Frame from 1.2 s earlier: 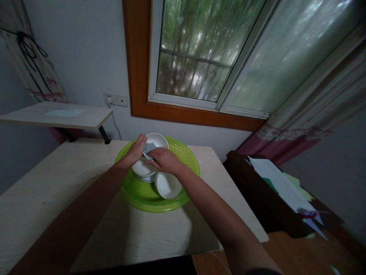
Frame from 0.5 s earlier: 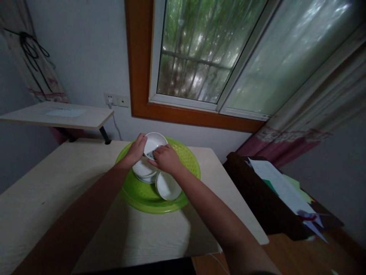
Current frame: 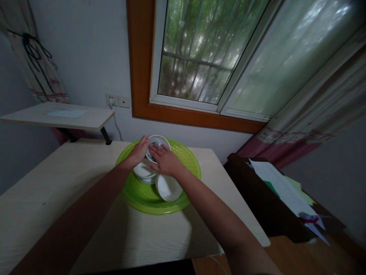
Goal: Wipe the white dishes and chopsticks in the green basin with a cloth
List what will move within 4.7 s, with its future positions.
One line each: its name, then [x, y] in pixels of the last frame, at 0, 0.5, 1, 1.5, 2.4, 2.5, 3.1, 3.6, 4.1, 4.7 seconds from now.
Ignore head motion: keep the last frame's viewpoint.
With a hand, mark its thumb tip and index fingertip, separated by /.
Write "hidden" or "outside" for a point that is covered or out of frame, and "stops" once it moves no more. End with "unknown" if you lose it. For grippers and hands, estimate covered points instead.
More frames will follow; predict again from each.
gray cloth: [154, 149] [150, 153] [149, 153] [158, 141] [153, 148] [154, 146] [155, 146] [157, 141] [150, 147] [154, 145]
left hand: [149, 140]/[150, 143] [145, 137]/[148, 139] [144, 136]/[146, 138] [145, 137]/[147, 140] [147, 138]/[150, 138] [148, 139]/[151, 140] [146, 141]/[144, 138] [148, 135]/[144, 137] [150, 136]/[147, 138] [148, 135]/[144, 137]
right hand: [147, 166]/[147, 150] [149, 160]/[155, 157] [150, 160]/[147, 154] [153, 155]/[156, 150] [147, 167]/[147, 153] [150, 164]/[149, 150] [155, 159]/[153, 158] [158, 153]/[157, 151] [152, 162]/[145, 155] [155, 157]/[153, 157]

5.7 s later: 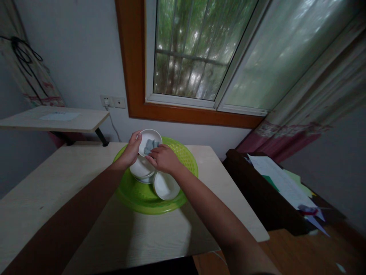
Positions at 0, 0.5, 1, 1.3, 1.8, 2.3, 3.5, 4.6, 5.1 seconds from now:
gray cloth: [150, 146] [150, 146] [145, 147] [153, 142] [146, 148] [148, 148] [148, 144] [145, 151] [156, 143]
right hand: [146, 158]/[150, 158] [145, 159]/[150, 157] [143, 161]/[143, 155] [151, 153]/[154, 153] [144, 162]/[142, 156] [146, 158]/[147, 158] [142, 165]/[139, 152] [143, 163]/[142, 154] [155, 152]/[155, 151]

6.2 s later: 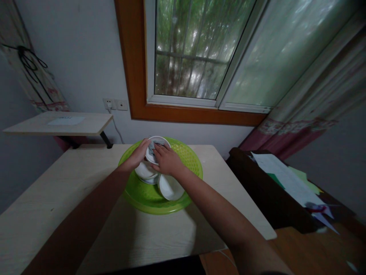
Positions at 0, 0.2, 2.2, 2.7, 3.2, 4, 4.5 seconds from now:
white bowl: [158, 150] [156, 148] [156, 147] [150, 143] [153, 145] [155, 148] [160, 148]
gray cloth: [154, 148] [157, 151] [148, 156] [161, 139] [169, 141] [170, 141] [169, 135]
left hand: [150, 141]/[152, 143] [149, 139]/[151, 141] [149, 138]/[150, 136] [143, 135]/[144, 134] unknown
right hand: [151, 166]/[152, 150] [152, 162]/[159, 155] [149, 166]/[145, 156] [161, 149]/[160, 147] [165, 143]/[164, 140] [164, 147]/[165, 139] [170, 145]/[166, 141]

